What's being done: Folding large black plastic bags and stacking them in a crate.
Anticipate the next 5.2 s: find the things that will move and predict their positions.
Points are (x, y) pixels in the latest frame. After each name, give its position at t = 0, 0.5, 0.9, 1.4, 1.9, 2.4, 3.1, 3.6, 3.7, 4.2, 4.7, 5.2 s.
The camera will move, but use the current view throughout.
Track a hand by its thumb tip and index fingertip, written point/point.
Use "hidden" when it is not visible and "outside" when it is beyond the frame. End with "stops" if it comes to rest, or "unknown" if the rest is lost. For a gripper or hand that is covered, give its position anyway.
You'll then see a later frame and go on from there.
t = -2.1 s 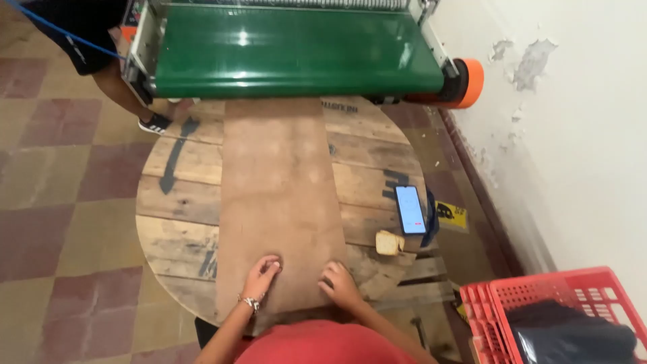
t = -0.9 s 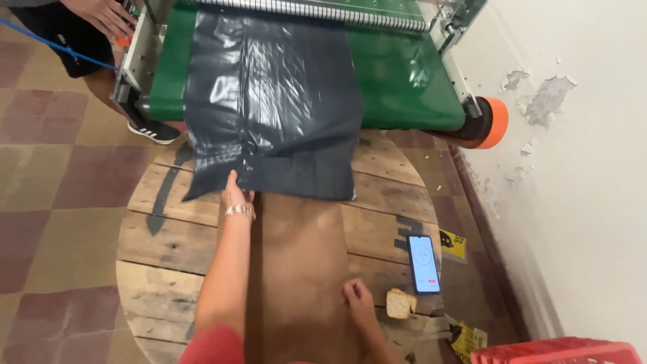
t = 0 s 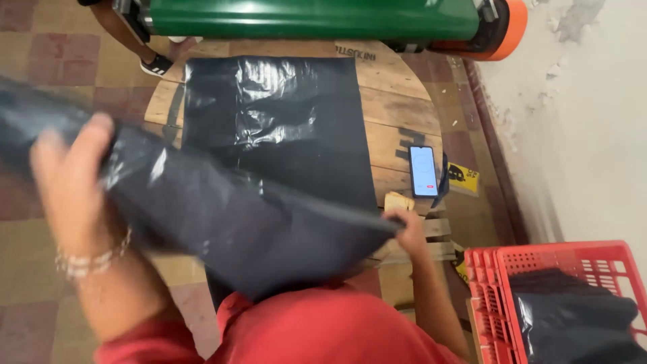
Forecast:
large black plastic bag: (268, 177) (271, 146) (259, 157) (262, 165) (266, 155) (271, 166) (263, 172) (259, 156) (254, 150) (261, 171) (260, 163) (263, 165)
left hand: (136, 77)/(134, 83) (183, 210)/(164, 226) (167, 254)/(163, 265) (185, 176)/(172, 182) (193, 153)/(184, 148) (190, 103)/(223, 122) (222, 141)/(218, 122) (172, 122)/(169, 115) (157, 129)/(158, 128) (211, 216)/(205, 210) (214, 188)/(187, 174) (216, 191)/(192, 170)
right hand: (393, 232)/(380, 217) (369, 180)/(385, 175) (376, 222)/(377, 221) (323, 155)/(341, 139) (321, 91)/(320, 72) (320, 94)/(317, 83) (303, 145)/(305, 123) (354, 104)/(349, 101) (360, 114)/(353, 112) (327, 206)/(329, 193) (310, 173)/(328, 150) (322, 164)/(340, 141)

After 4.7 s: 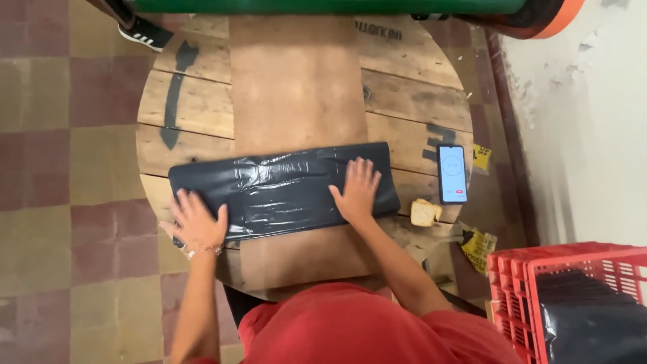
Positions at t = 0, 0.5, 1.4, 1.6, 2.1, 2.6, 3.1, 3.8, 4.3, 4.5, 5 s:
large black plastic bag: (281, 192) (283, 191) (326, 198) (324, 202) (330, 209) (376, 254) (403, 291) outside (620, 355) (629, 363) (606, 353)
left hand: (225, 208)/(192, 192) (227, 211)/(198, 186) (265, 191)/(278, 210) (273, 202)/(267, 205) (309, 180)/(302, 173) (346, 260)/(342, 248) (367, 256)/(368, 242) (544, 350)/(544, 343) (579, 326)/(590, 310) outside outside/(612, 355)
right hand: (331, 186)/(351, 160) (343, 173)/(363, 148) (333, 233)/(320, 236) (349, 226)/(337, 234) (349, 241)/(353, 240) (398, 272)/(408, 245) (458, 334)/(475, 311) outside outside (646, 363)/outside (600, 341)/(641, 326)

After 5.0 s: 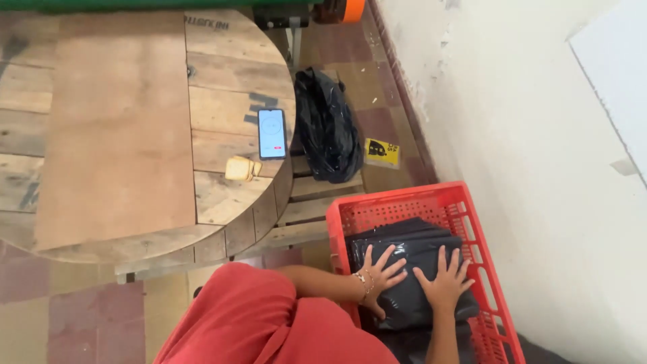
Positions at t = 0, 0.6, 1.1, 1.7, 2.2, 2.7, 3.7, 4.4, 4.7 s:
large black plastic bag: (414, 278) (411, 284) (398, 282) stops
left hand: (384, 322)/(409, 274) (286, 308)/(303, 276) (99, 298)/(93, 271) (59, 317)/(52, 293) (117, 250)/(110, 231) (131, 241)/(118, 214) stops
right hand: (414, 269)/(443, 247) (417, 268)/(448, 247) (222, 200)/(234, 182) (125, 240)/(127, 212) (141, 250)/(138, 226) (145, 245)/(135, 221) (248, 133)/(284, 116) (239, 133)/(276, 114) (142, 199)/(147, 167)

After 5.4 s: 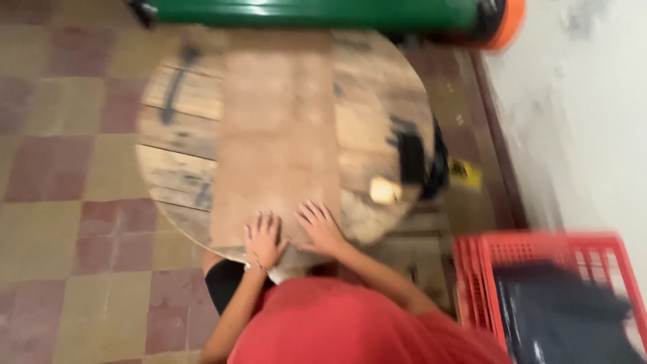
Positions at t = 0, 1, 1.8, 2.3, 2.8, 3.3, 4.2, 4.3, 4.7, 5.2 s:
large black plastic bag: (561, 315) (561, 315) (561, 315) (561, 315) (561, 315) (561, 315) (566, 335) (564, 332) (596, 346) (596, 338)
left hand: (288, 240)/(279, 217) (290, 240)/(279, 216) (289, 239)/(276, 215) (287, 242)/(276, 218) (289, 246)/(280, 224) (388, 272)/(390, 258) (505, 291)/(497, 277) (498, 286)/(489, 274) (548, 338)/(576, 330) (541, 363)/(562, 339)
right hand: (302, 246)/(295, 215) (395, 193)/(403, 189) (405, 209)/(414, 206) outside outside outside outside outside outside outside

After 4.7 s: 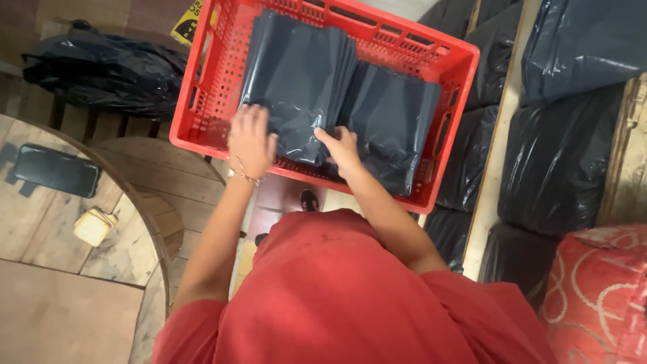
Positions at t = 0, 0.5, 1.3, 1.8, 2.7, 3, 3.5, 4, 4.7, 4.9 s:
large black plastic bag: (293, 91) (290, 81) (282, 82) stops
stack of folded black bags: (389, 126) (389, 126) (389, 126) (389, 126) (385, 119) (389, 115) (385, 119) (395, 116) stops
left hand: (273, 135)/(265, 109) (302, 147)/(287, 113) (292, 75)/(280, 38) (295, 77)/(290, 38) (360, 174)/(370, 154) (343, 160)/(350, 158) (345, 164)/(347, 162) (351, 162)/(348, 155) (350, 158)/(349, 158) (352, 175)/(353, 160)
right hand: (314, 130)/(331, 131) (306, 132)/(325, 128) (290, 96)/(308, 48) (378, 95)/(392, 76) (414, 112)/(426, 114) (426, 125)/(432, 121) (398, 168)/(425, 162) (425, 118)/(423, 136) (412, 126)/(447, 101) (372, 118)/(382, 80)

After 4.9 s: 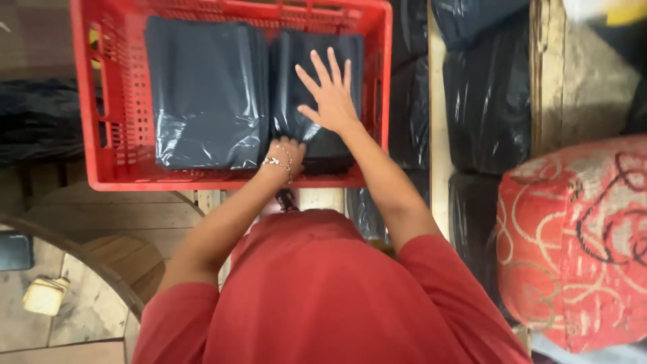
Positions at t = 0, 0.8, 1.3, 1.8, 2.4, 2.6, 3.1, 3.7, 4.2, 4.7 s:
stack of folded black bags: (316, 99) (276, 157) hidden hidden hidden hidden hidden hidden hidden hidden
left hand: (302, 168)/(299, 152) (183, 284)/(185, 281) outside outside outside outside outside outside outside outside
right hand: (299, 108)/(295, 67) (201, 175)/(194, 167) outside outside outside outside outside outside outside outside

